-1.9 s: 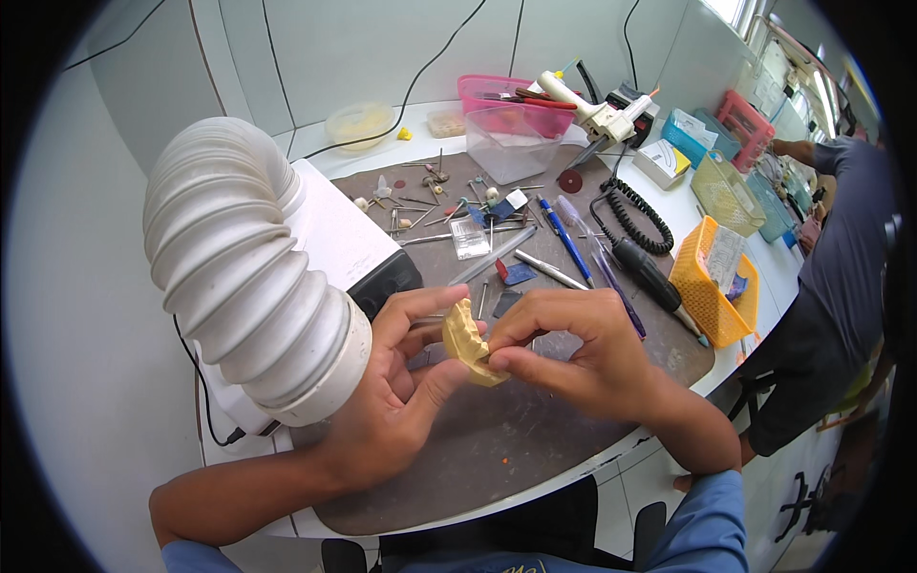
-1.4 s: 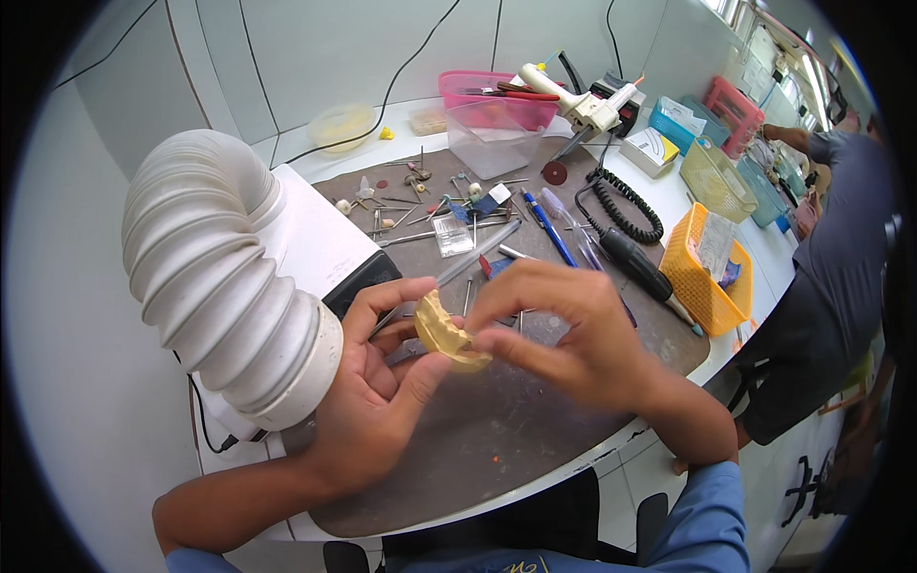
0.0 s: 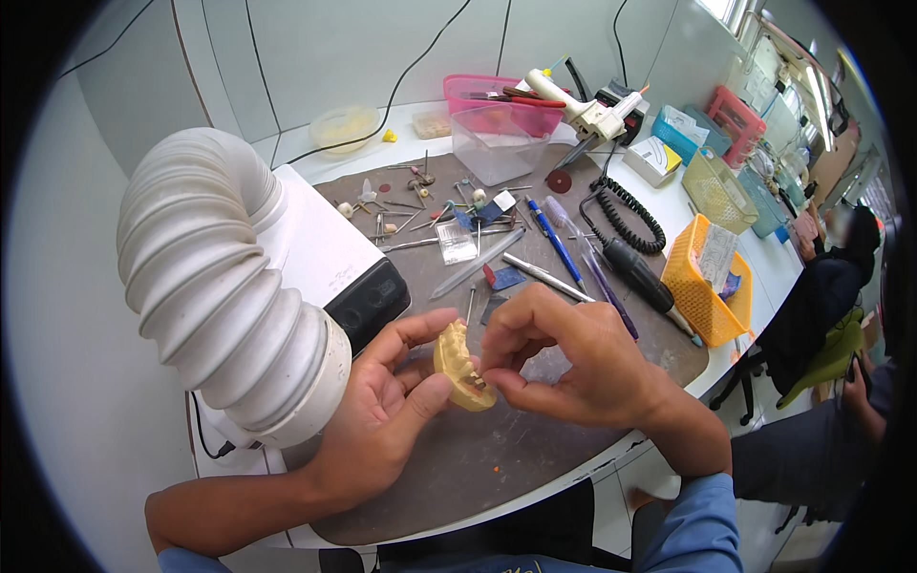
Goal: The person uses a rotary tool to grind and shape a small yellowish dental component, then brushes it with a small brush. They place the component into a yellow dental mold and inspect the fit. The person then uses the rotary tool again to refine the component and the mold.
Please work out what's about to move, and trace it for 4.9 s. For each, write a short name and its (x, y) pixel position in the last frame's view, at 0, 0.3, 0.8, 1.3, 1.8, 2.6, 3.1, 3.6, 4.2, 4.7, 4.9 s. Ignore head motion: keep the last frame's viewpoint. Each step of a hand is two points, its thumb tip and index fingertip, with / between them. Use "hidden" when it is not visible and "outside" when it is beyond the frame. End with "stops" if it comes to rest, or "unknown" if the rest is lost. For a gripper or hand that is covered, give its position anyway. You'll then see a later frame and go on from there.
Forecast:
yellow partial dental model: (460, 368) (461, 370) (461, 371) (461, 370) (456, 356) (460, 364) (461, 365) (452, 368) (440, 361) (434, 364) (430, 361)
small tooth-colored dental crown piece: (477, 374) (480, 377) (480, 377) (537, 361) (588, 345) (588, 345) (588, 345) hidden hidden hidden hidden
thin metal mandrel with pale tip: hidden hidden hidden hidden (550, 315) (510, 355) (501, 360) hidden hidden hidden hidden
left hand: (453, 379)/(448, 318) (458, 384)/(452, 319) (459, 386)/(453, 320) (462, 391)/(455, 318) (447, 362)/(444, 301) (459, 374)/(452, 311) (459, 372)/(455, 310) (457, 388)/(442, 312) (444, 375)/(421, 305) (441, 370)/(423, 307) (429, 360)/(423, 309)
right hand: (497, 381)/(491, 334) (499, 381)/(496, 336) (500, 380)/(494, 335) (494, 381)/(493, 338) (582, 300)/(581, 291) (543, 349)/(524, 333) (536, 355)/(522, 342) (507, 376)/(530, 351) (493, 370)/(504, 349) (480, 369)/(498, 343) (496, 373)/(504, 344)

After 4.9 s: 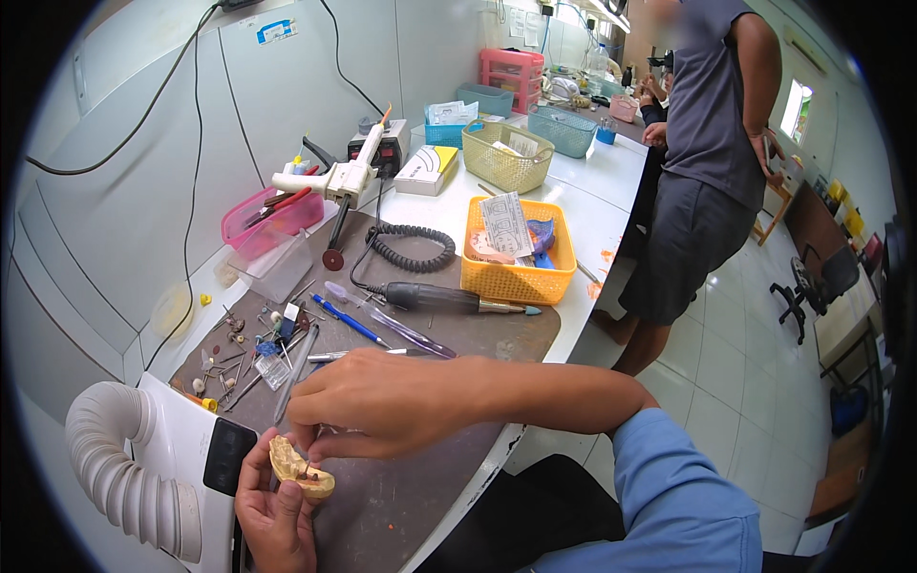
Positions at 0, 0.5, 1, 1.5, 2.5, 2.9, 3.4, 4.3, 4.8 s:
yellow partial dental model: (298, 471) (293, 470) (288, 472) (295, 464) (300, 453) (304, 456) (305, 456) (311, 463) (300, 452)
small tooth-colored dental crown piece: hidden hidden hidden hidden (321, 434) (325, 447) (323, 453) (337, 459) (306, 466)
thin metal mandrel with pale tip: hidden hidden hidden (342, 371) (316, 389) (305, 397) stops
left hand: (288, 473)/(276, 434) (278, 472)/(276, 434) (279, 473)/(266, 431) (285, 468)/(272, 427) (303, 468)/(276, 420) (305, 469)/(281, 420) (309, 471)/(282, 418) (336, 487)/(284, 426) (283, 466)/(301, 426)
right hand: (319, 464)/(321, 437) (317, 465)/(314, 437) (309, 459)/(309, 438) (336, 377)/(329, 367) (327, 445)/(314, 430) (329, 458)/(321, 443) (328, 461)/(318, 443) (348, 466)/(337, 458) (336, 491)/(274, 411)

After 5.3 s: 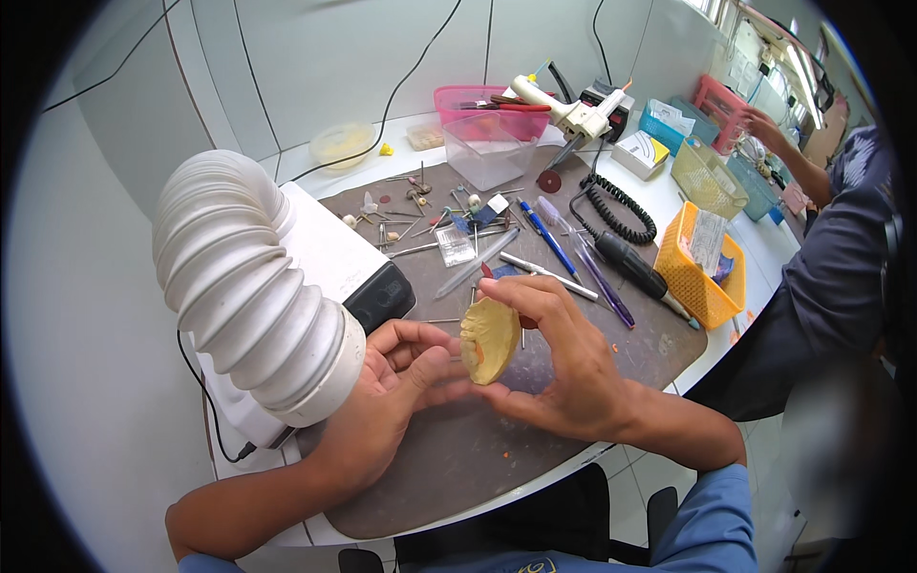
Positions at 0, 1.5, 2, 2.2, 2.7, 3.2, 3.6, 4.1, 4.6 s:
yellow partial dental model: (489, 340) (482, 355) (480, 359) (482, 357) (484, 372) (492, 379) (484, 374) (486, 395) (492, 412)
small tooth-colored dental crown piece: (468, 354) (464, 367) (466, 371) (466, 373) (468, 378) (470, 390) (473, 400) (477, 411) (480, 428)
left hand: (438, 346)/(450, 337) (457, 366)/(456, 364) (458, 367)/(453, 367) (456, 359)/(455, 356) (458, 373)/(455, 371) (465, 383)/(463, 380) (466, 396)/(465, 350) (477, 419)/(477, 372) (487, 435)/(483, 393)
right hand: (489, 384)/(487, 283) (483, 395)/(469, 308) (479, 396)/(463, 313) (483, 395)/(468, 312) (485, 407)/(467, 330) (485, 430)/(481, 331) (491, 417)/(485, 336) (517, 412)/(501, 372) (514, 422)/(500, 386)

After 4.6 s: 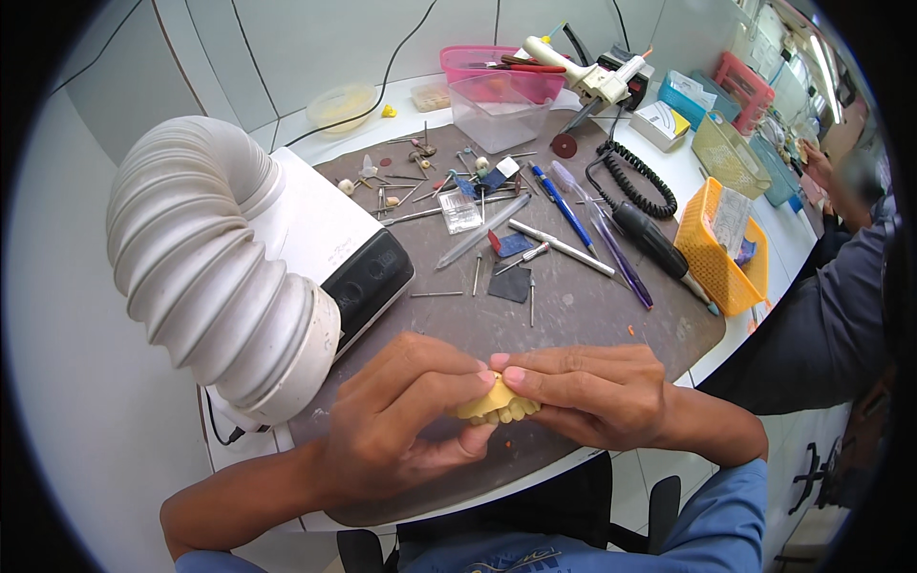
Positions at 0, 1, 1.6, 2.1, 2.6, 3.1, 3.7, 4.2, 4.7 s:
yellow partial dental model: (497, 400) (482, 365) (487, 358) stops
small tooth-colored dental crown piece: (484, 417) hidden hidden hidden (473, 368) stops
black rotary handpiece with coiled cord: (656, 248) (656, 248) (656, 248) (658, 243) (765, 319) (838, 458) (712, 379) (681, 369) (690, 372)
blue-tipped polishing bur: (712, 308) (712, 308) (712, 308) (739, 352) (770, 415) hidden (725, 252) (657, 250) (538, 199)
orange plastic basket: (722, 249) (722, 249) (720, 230) (727, 215) stops
left hand: (492, 423)/(488, 378) (453, 365)/(458, 326) (457, 395)/(490, 350) (475, 415)/(480, 338) (621, 447)/(696, 393) (689, 471)/(738, 392) (703, 438)/(699, 402) (700, 429)/(684, 393) (706, 434)/(684, 407)
right hand: (522, 408)/(507, 370) (729, 261)/(734, 252) (739, 258)/(748, 255) (655, 268)/(661, 239) (769, 318)/(742, 271) (794, 482)/(817, 397) (730, 368)/(690, 346) (656, 253)/(648, 258) (603, 194)/(612, 196)

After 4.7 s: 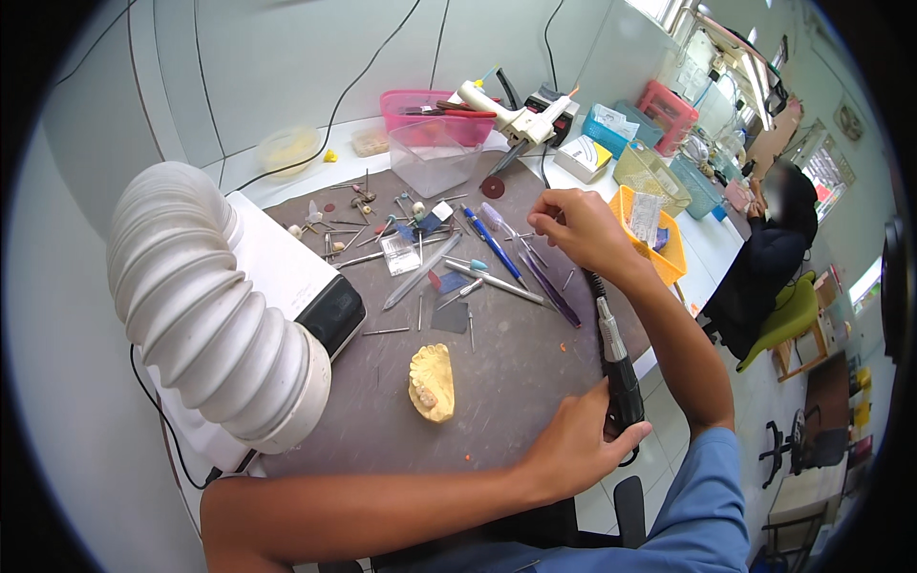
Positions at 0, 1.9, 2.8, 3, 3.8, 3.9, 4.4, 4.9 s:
black rotary handpiece with coiled cord: (620, 375) (614, 380) (612, 377) (610, 374) (603, 371) (598, 376) (600, 380) (666, 327)
thin metal grinding bur: (523, 236) (598, 281) (577, 288) (572, 287) (559, 298) (540, 289) (547, 291) hidden
left hand: (647, 426)/(621, 407) (639, 430)/(621, 408) (639, 426)/(618, 414) (640, 420)/(618, 412) (634, 407)/(620, 394) (630, 402)/(621, 389) (620, 400)/(619, 380) (610, 437)/(618, 394)
right hand: (526, 228)/(534, 229) (601, 256)/(593, 233) (579, 287)/(570, 269) (571, 283)/(563, 268) (567, 310)/(586, 297) (556, 351)/(596, 330) (567, 348)/(575, 355) (641, 317)/(655, 283)

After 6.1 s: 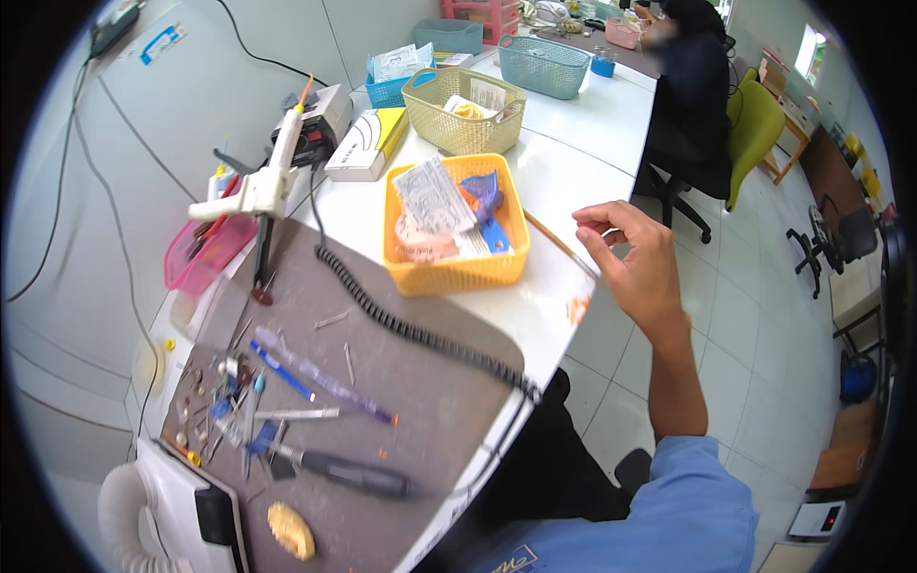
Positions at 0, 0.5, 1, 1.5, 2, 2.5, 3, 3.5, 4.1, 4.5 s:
folded white paper slip: (433, 198) (433, 198) (449, 161) (452, 208) stops
yellow full-arch dental model: (467, 110) (467, 110) (467, 110) (467, 110) (462, 129) (458, 88) (468, 236) (496, 391) (499, 387) (488, 388)
left hand: outside outside outside outside outside outside (470, 477)/(360, 465) (523, 416)/(474, 392) (533, 417)/(484, 401) (515, 422)/(485, 409)
right hand: (576, 241)/(575, 224) (504, 177)/(500, 156) (472, 145)/(449, 122) (499, 85)/(491, 80) (482, 135)/(467, 129) (480, 88)/(473, 88) (502, 211)/(482, 203) (525, 360)/(491, 348) (538, 365)/(506, 358) (542, 368)/(524, 367)

